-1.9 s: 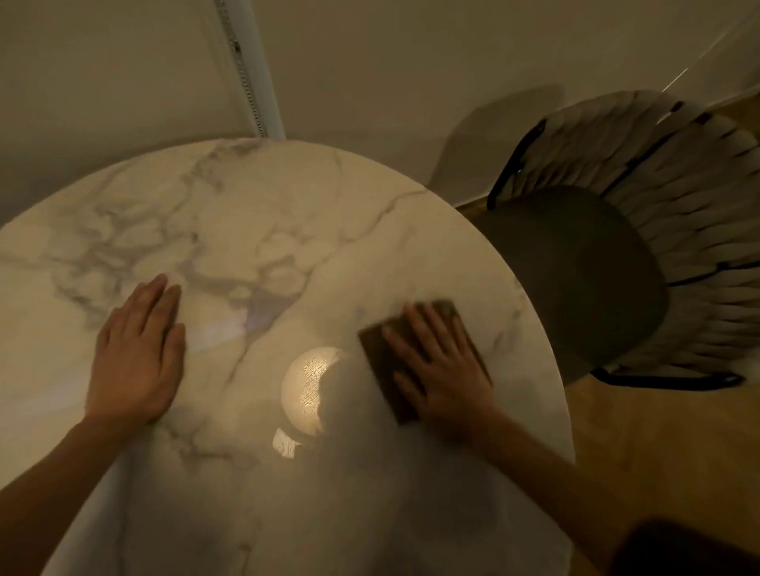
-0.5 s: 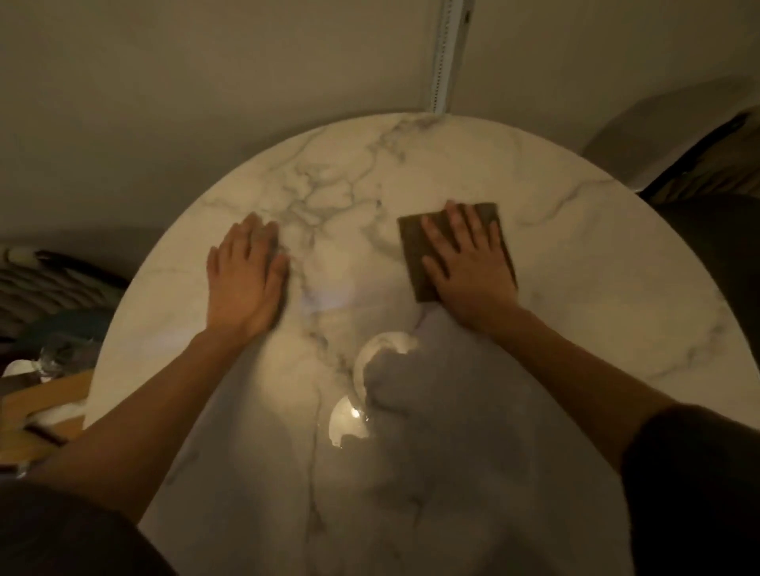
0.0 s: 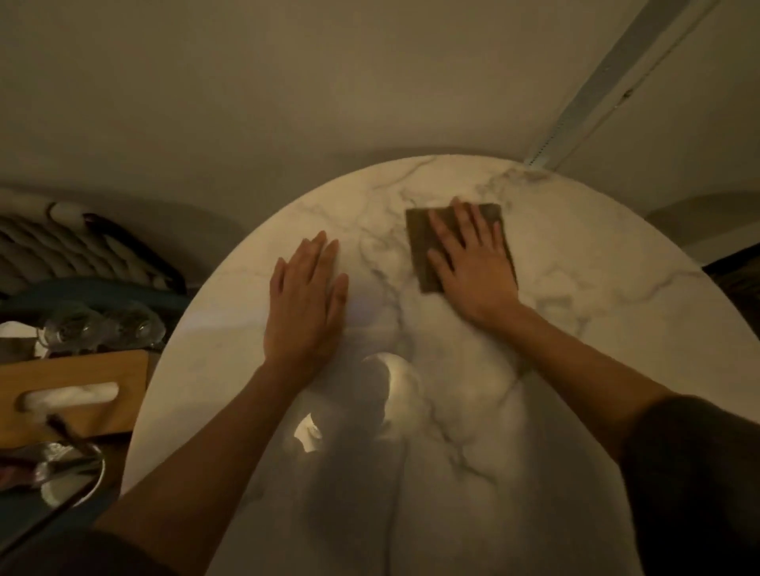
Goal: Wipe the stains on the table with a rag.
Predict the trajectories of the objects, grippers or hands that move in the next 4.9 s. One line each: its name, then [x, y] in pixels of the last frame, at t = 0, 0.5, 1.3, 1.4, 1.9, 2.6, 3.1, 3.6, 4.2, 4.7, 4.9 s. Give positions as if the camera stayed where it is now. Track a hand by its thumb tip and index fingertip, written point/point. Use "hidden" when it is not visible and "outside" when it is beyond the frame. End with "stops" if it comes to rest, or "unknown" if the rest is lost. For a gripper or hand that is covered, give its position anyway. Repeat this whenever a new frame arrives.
dark gray-brown rag: [460, 248] [443, 198] [388, 206] [400, 190] [464, 222] [602, 286] [662, 280] [735, 340] [565, 505] [246, 510] [436, 518]
left hand: [339, 276]/[333, 242] [334, 278]/[325, 238] [332, 270]/[320, 230] [331, 275]/[320, 237] [335, 285]/[329, 252] [529, 305]/[515, 268] [537, 318]/[527, 282] [533, 317]/[522, 281] [613, 510]/[608, 448] [299, 473]/[271, 417] [489, 540]/[507, 485]
right hand: [435, 248]/[439, 213] [418, 197]/[427, 166] [364, 216]/[362, 180] [373, 189]/[384, 156] [435, 220]/[448, 189] [579, 293]/[570, 251] [638, 277]/[644, 238] [707, 333]/[724, 296] [719, 499]/[720, 440] [510, 444]/[518, 384] [509, 441]/[512, 386]

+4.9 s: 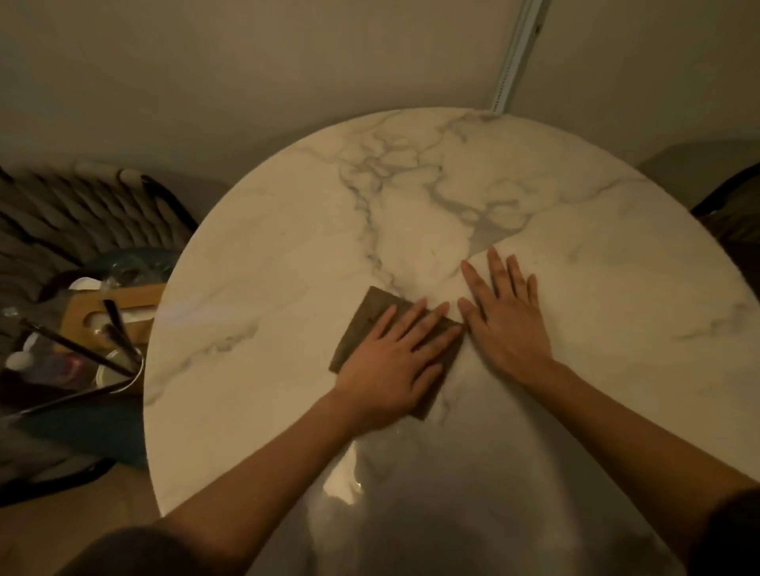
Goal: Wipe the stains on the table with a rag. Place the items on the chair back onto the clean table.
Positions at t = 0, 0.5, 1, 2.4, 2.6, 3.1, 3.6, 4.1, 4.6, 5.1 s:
dark gray-brown rag: [397, 352] [409, 274] [427, 330] [268, 455] [294, 279] [315, 560] [471, 526] [424, 566] [252, 510] [98, 473]
left hand: [440, 365]/[457, 326] [459, 261]/[470, 230] [503, 288]/[506, 250] [143, 330]/[153, 310] [136, 360]/[146, 331] [197, 481]/[218, 455] outside outside outside outside
right hand: [462, 298]/[467, 262] [527, 236]/[522, 214] [517, 197]/[506, 184] [216, 467]/[188, 421] [239, 292]/[234, 259] outside/[256, 569] outside outside outside outside

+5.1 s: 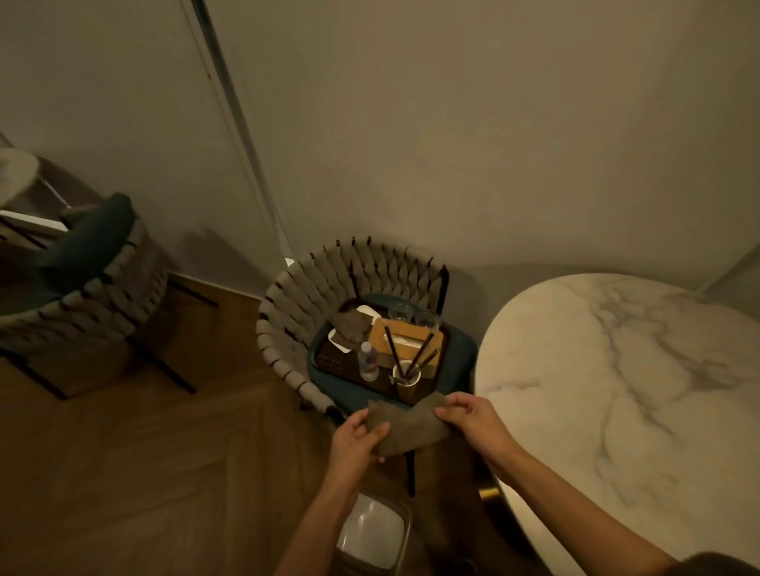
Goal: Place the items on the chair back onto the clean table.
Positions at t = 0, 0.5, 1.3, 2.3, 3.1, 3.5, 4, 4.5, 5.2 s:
dark gray-brown rag: [408, 425] [377, 368] [359, 327] [352, 322] stops
clear glass mug: [403, 314] [403, 314] [403, 314] [403, 314] [402, 313] [401, 283] [441, 258] [556, 359] [670, 392]
clear glass mug: [427, 321] [427, 321] [427, 321] [427, 321] [423, 321] [427, 302] [499, 295] [655, 420] [728, 423]
left hand: [387, 428]/[380, 412] [355, 339]/[351, 332] [326, 283]/[325, 273] [395, 289]/[397, 290] [405, 323]/[408, 302] [404, 294]/[405, 269] [453, 256]/[451, 232] [581, 380]/[584, 336] [714, 420]/[700, 369]
right hand: [435, 410]/[429, 410] [403, 333]/[395, 324] [356, 298]/[359, 289] [431, 294]/[429, 296] [413, 321]/[430, 307] [416, 304]/[434, 289] [482, 271]/[498, 280] [630, 401]/[665, 410] [747, 407]/outside

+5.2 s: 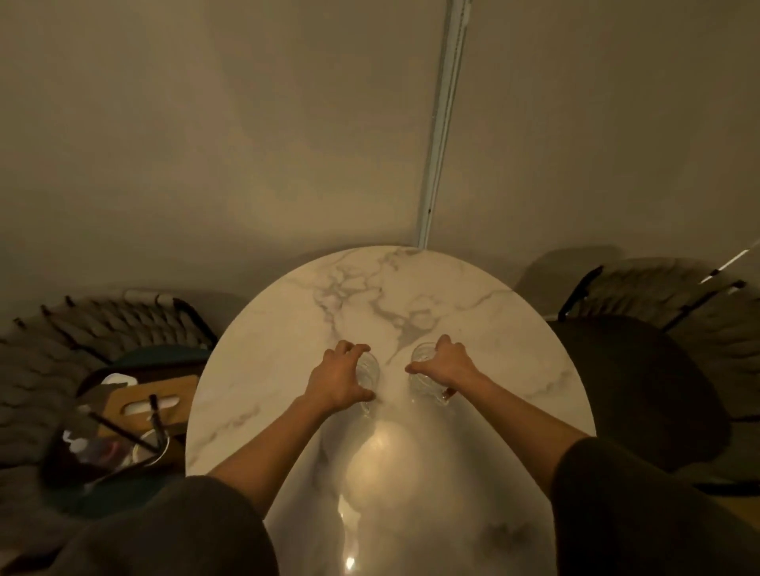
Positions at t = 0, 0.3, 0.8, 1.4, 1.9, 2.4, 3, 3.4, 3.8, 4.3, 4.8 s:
clear glass mug: [361, 374] [365, 369] [367, 370] [376, 369] [368, 375] stops
clear glass mug: [431, 368] [417, 364] [410, 369] [420, 369] [419, 378] stops
tissue box with wooden lid: [151, 405] [151, 405] [151, 405] [151, 405] [151, 405] [151, 405] [151, 410] [152, 398] [117, 321] [243, 251] [374, 294]
left hand: [377, 396]/[369, 346] [376, 392]/[374, 343] [380, 389]/[377, 343] [383, 389]/[377, 334] [239, 398]/[254, 392] [119, 383]/[131, 379] [154, 403]/[171, 380] [151, 387]/[159, 372] [117, 312]/[128, 292] [227, 242]/[229, 217] [328, 295]/[331, 303]
right hand: [404, 369]/[439, 346] [392, 360]/[429, 338] [391, 362]/[420, 345] [434, 359]/[441, 344] [268, 387]/[267, 391] [197, 361]/[223, 326] [202, 359]/[224, 329] [205, 360]/[226, 332] [156, 308]/[207, 310] [273, 241]/[281, 255] [413, 291]/[412, 305]

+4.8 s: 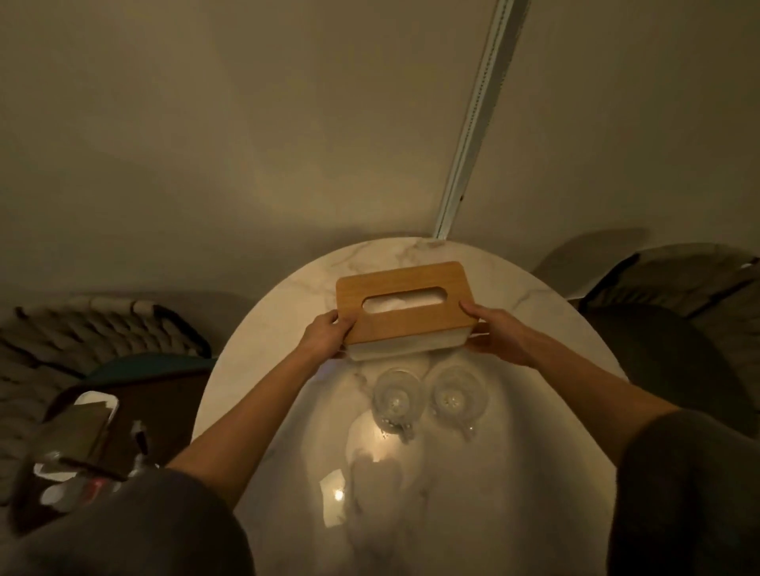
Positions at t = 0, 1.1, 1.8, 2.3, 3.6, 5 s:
tissue box with wooden lid: [404, 302] [417, 336] stops
paper cup with black straws: [145, 475] [145, 475] [145, 475] [149, 462] [385, 283] [379, 292]
left hand: [353, 310]/[354, 316] [282, 367]/[296, 361] [101, 501]/[111, 501] [126, 471]/[137, 479] [387, 264]/[374, 287] [79, 496]/[68, 493]
right hand: [458, 304]/[453, 318] [338, 342]/[336, 348] [173, 463]/[206, 391] [179, 455]/[209, 389] [275, 441]/[303, 381] [199, 410]/[254, 357]

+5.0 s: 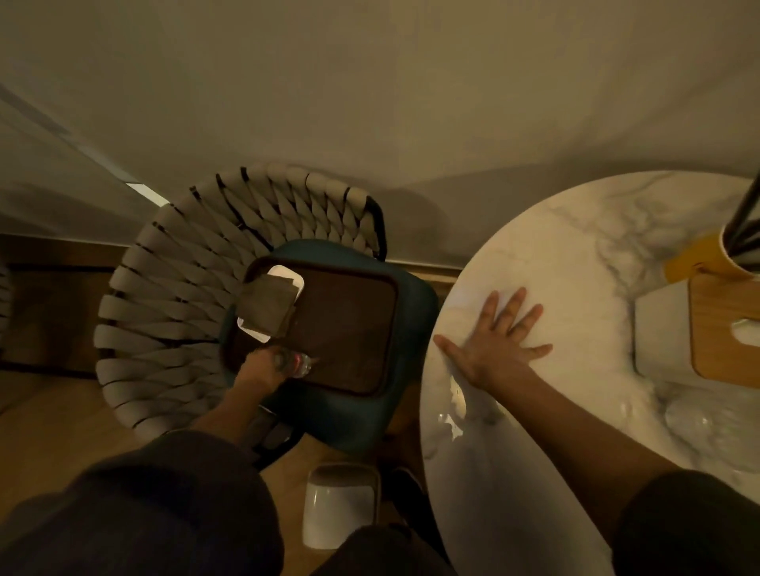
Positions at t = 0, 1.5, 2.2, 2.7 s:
small plastic water bottle: [289, 363] outside outside outside
left hand: [297, 368]/[284, 360] outside outside outside
right hand: [434, 334]/[498, 292] outside outside outside

